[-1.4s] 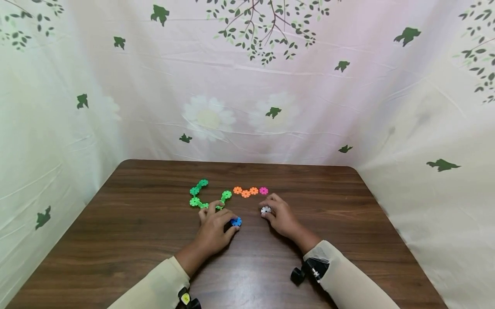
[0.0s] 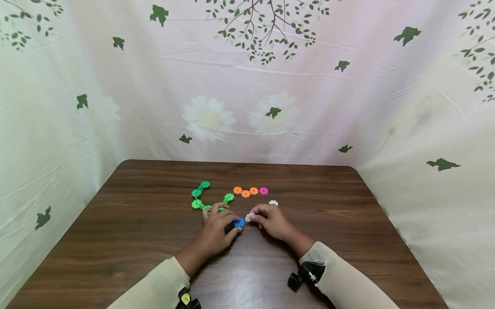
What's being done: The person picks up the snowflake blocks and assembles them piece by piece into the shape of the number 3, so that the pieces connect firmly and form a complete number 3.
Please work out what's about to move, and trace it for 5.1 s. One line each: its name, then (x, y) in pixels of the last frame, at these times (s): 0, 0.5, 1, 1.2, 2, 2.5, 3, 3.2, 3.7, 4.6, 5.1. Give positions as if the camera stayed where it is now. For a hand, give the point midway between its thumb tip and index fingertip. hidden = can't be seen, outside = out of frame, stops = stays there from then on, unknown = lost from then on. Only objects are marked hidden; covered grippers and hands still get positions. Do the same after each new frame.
right hand: (253, 219) (249, 221) (250, 222) (251, 223) (248, 224) (249, 224) (260, 214) (265, 209) (274, 202) (273, 201) (267, 201)

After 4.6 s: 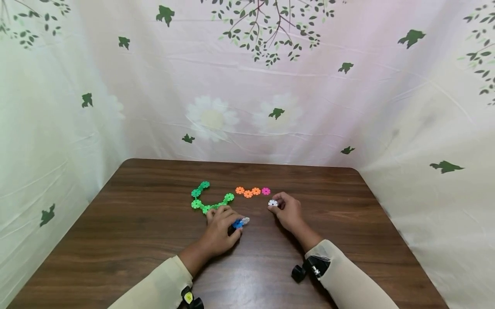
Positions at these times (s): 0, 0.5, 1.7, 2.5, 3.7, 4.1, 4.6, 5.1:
white snowflake block: (273, 203) (266, 203) (255, 213) (253, 216) (252, 220) (251, 223) (247, 226) (246, 227)
right hand: (274, 206) (268, 205) (258, 217) (255, 220) (255, 225) (254, 228) (254, 226) (256, 213)

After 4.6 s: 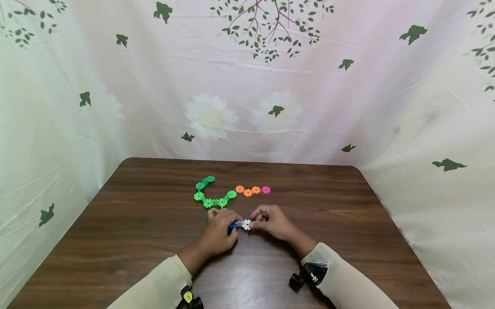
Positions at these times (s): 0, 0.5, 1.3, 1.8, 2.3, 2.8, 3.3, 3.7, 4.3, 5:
orange snowflake block: (247, 192) (247, 192) (248, 193) (248, 192) (249, 194) (249, 198) (251, 203) (251, 208) (249, 212) (250, 215)
right hand: (254, 225) (256, 212) (252, 194) (249, 193) (251, 195) (252, 199) (253, 204) (254, 209) (253, 214) (252, 218)

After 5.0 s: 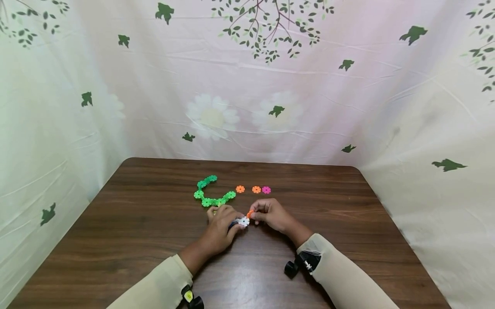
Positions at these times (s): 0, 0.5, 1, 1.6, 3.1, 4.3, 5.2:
right hand: (252, 217) (252, 219) (252, 219) (251, 218) (258, 190) (257, 190) (256, 193)

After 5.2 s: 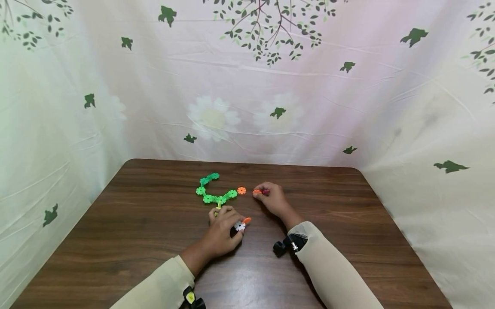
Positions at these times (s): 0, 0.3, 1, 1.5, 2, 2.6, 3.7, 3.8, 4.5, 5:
orange snowflake block: (257, 192) (258, 191) (254, 203) (253, 210) (253, 213) (253, 214) (250, 215) (249, 215) (249, 219) (247, 219)
right hand: (257, 194) (257, 192) (257, 204) (256, 213) (256, 217) (256, 219) (255, 219) (254, 217) (254, 196) (249, 192)

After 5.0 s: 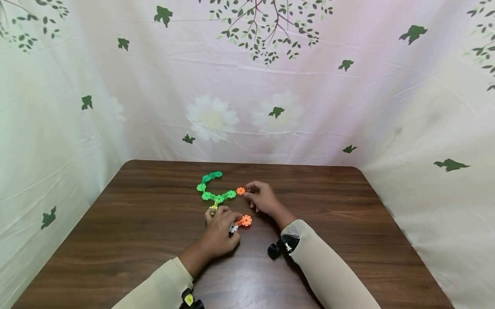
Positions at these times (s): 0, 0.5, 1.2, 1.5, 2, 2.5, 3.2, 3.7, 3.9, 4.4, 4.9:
orange snowflake block: (241, 191) (241, 191) (241, 191) (242, 191) (246, 195) (248, 205) (247, 210) stops
right hand: (248, 193) (244, 190) (244, 192) (245, 192) (247, 194) (250, 206) (250, 211) (249, 216) stops

